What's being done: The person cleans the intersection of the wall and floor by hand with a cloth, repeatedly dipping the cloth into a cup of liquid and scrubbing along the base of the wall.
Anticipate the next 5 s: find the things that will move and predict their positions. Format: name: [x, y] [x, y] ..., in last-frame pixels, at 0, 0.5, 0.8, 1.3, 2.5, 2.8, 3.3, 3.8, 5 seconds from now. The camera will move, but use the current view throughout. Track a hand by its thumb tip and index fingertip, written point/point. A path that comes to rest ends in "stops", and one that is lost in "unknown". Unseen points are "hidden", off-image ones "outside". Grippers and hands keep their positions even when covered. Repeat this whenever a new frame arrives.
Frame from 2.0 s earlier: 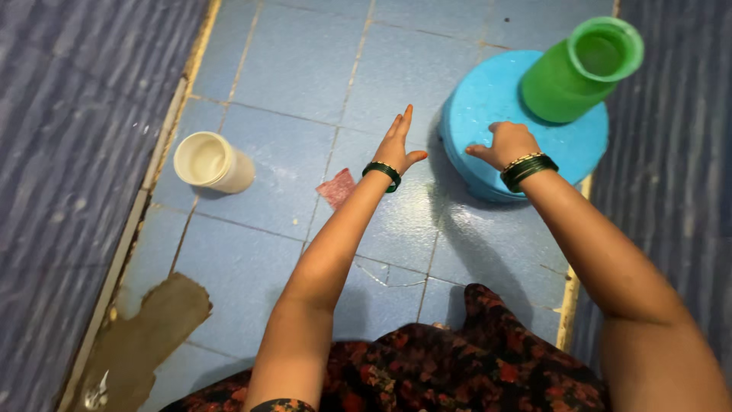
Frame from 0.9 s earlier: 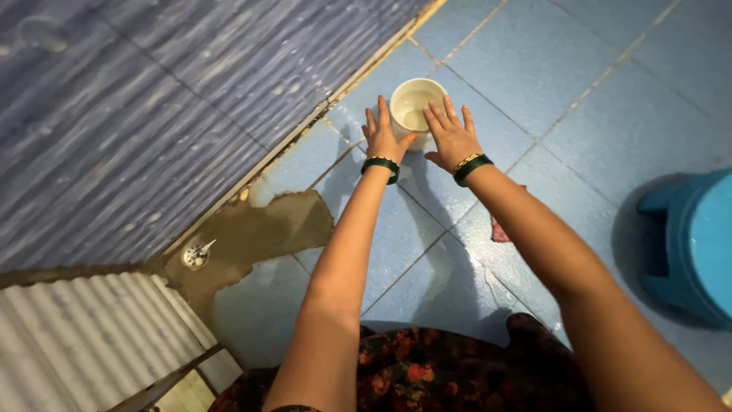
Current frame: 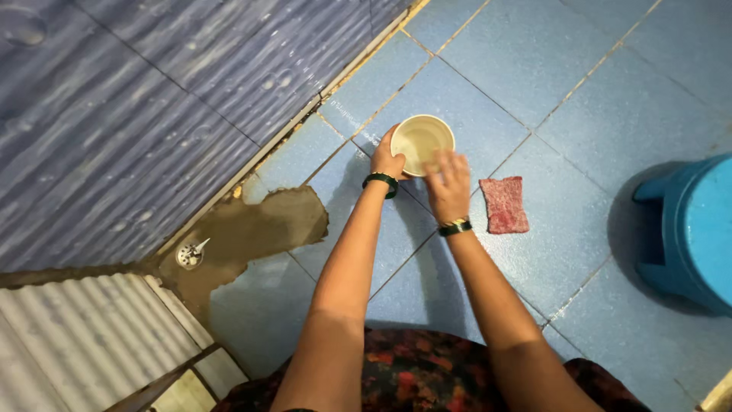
cream plastic cup: [421, 145] [438, 157] [431, 165] [430, 183] [393, 189] [379, 186] [343, 188] [336, 194] [378, 147]
pink scrubbing cloth: [504, 205] [496, 195] [494, 197] [431, 169] hidden hidden hidden hidden [257, 186]
left hand: [397, 155]/[398, 124] [410, 160]/[419, 125] [403, 164]/[413, 134] [409, 172]/[418, 151] [374, 181]/[390, 158] [357, 179]/[372, 157] [326, 184]/[334, 159] [323, 188]/[330, 164] [277, 193]/[270, 181]
right hand: [429, 176]/[429, 165] [493, 212]/[495, 202] [499, 188]/[499, 180] [429, 175]/[430, 169] [373, 192]/[375, 182] [361, 188]/[363, 179] [337, 193]/[341, 187] [330, 196]/[332, 189] [299, 186]/[282, 183]

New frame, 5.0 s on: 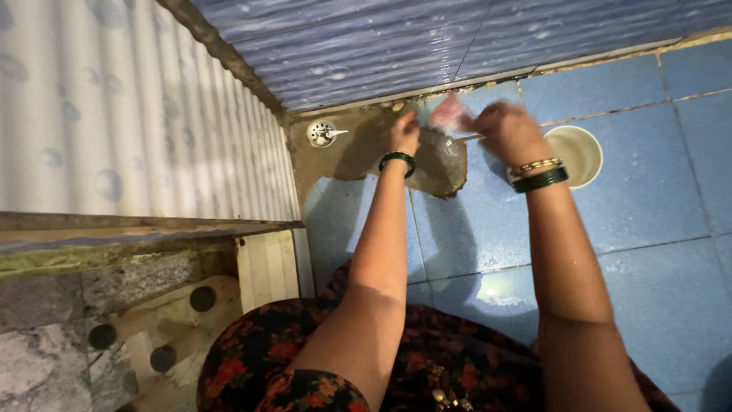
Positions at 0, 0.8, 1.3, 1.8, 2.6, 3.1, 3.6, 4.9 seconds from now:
pink scrubbing cloth: [451, 113] [427, 144] [428, 138] [417, 122] [459, 107] [439, 113] [507, 96] [480, 101]
left hand: [418, 130]/[417, 114] [414, 150]/[415, 137] [416, 161]/[409, 134] [402, 144]/[395, 118] [436, 135]/[441, 112] [429, 118]/[404, 104] [437, 132]/[414, 115] [457, 154]/[449, 117]
right hand: [481, 139]/[471, 125] [478, 163]/[484, 142] [416, 171]/[414, 144] [406, 149]/[402, 127] [449, 134]/[448, 109] [426, 146]/[427, 123] [482, 116]/[496, 97] [475, 127]/[478, 102]

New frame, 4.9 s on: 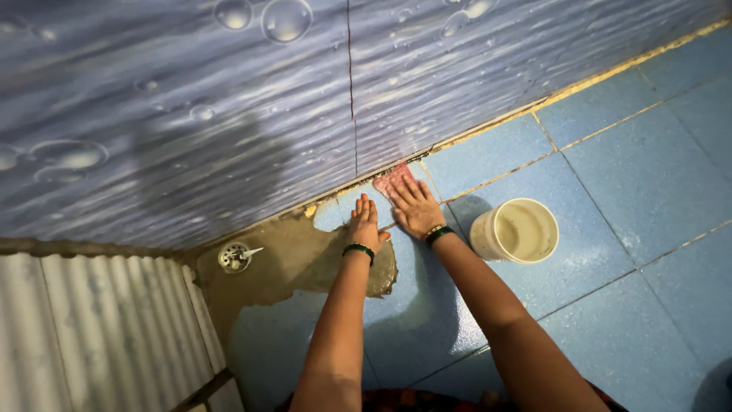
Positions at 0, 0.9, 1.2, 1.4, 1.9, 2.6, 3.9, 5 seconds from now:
pink scrubbing cloth: [395, 182] [334, 208] [345, 202] [289, 234] [295, 247] [316, 246] [342, 235] [350, 216]
left hand: [388, 235]/[371, 201] [329, 240]/[309, 218] [296, 262]/[271, 246] [277, 277]/[255, 255] [303, 267]/[279, 254] [321, 265]/[321, 250] [323, 266]/[324, 243] [302, 272]/[300, 249]
right hand: [397, 208]/[393, 184] [345, 234]/[336, 213] [335, 225]/[340, 199] [299, 265]/[292, 238] [301, 279]/[293, 254] [328, 274]/[320, 262] [346, 253]/[349, 244] [348, 228]/[354, 224]

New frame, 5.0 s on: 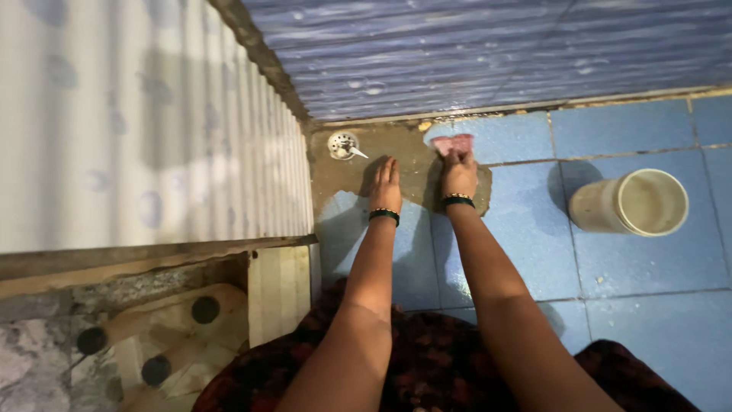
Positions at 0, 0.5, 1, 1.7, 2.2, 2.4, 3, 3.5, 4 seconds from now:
pink scrubbing cloth: [453, 145] [385, 151] [389, 167] [342, 187] [417, 172] [440, 165] [506, 148] [482, 142] [549, 150]
left hand: [391, 182]/[396, 160] [385, 176]/[387, 156] [419, 181]/[398, 155] [374, 184]/[337, 178] [452, 194]/[426, 166] [469, 190]/[449, 160] [488, 145]/[484, 132] [492, 153]/[480, 132] [509, 169]/[496, 147]
right hand: [447, 156]/[452, 154] [402, 173]/[390, 166] [427, 169]/[422, 160] [435, 177]/[428, 171] [497, 152]/[489, 146] [522, 157]/[515, 149] [482, 176]/[486, 150] [466, 167]/[469, 147] [522, 162]/[548, 142]

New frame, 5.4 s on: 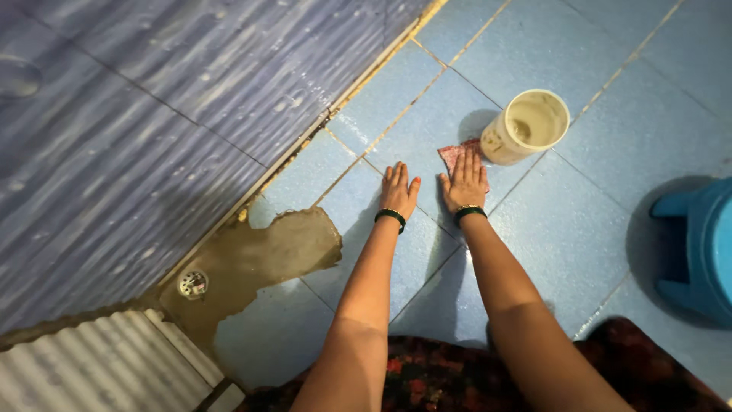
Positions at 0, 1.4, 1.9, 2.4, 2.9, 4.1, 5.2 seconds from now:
pink scrubbing cloth: [462, 162] [479, 158] [447, 165] [417, 224] [413, 230] [401, 146] [314, 149]
left hand: [417, 181]/[403, 165] [422, 189]/[404, 167] [410, 182]/[397, 164] [397, 178]/[397, 165] [383, 177]/[394, 168] [351, 181]/[332, 170] [330, 176]/[318, 156]
right hand: [441, 175]/[463, 152] [452, 171]/[463, 148] [432, 187]/[436, 163] [409, 256]/[396, 233] [417, 262]/[397, 240] [377, 166]/[387, 135] [334, 173]/[319, 154]

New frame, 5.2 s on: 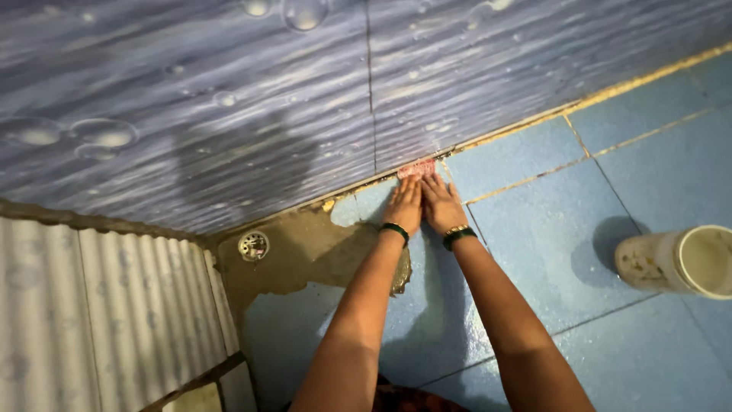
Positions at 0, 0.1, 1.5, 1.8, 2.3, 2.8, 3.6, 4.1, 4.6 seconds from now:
pink scrubbing cloth: [417, 172] [417, 170] [419, 194] [465, 206] [556, 224] [510, 232] [531, 248] [638, 307] [549, 227]
left hand: [419, 202]/[416, 179] [425, 199]/[421, 175] [435, 217]/[423, 190] [457, 209]/[460, 198] [481, 223]/[476, 205] [515, 245]/[498, 220] [528, 268]/[516, 238] [538, 281]/[525, 250] [505, 248]/[492, 218]
right hand: [427, 202]/[422, 178] [434, 200]/[430, 177] [453, 208]/[458, 187] [470, 218]/[471, 200] [522, 236]/[551, 215] [481, 264]/[496, 234] [499, 278]/[519, 249] [589, 294]/[631, 294] [528, 254]/[545, 228]

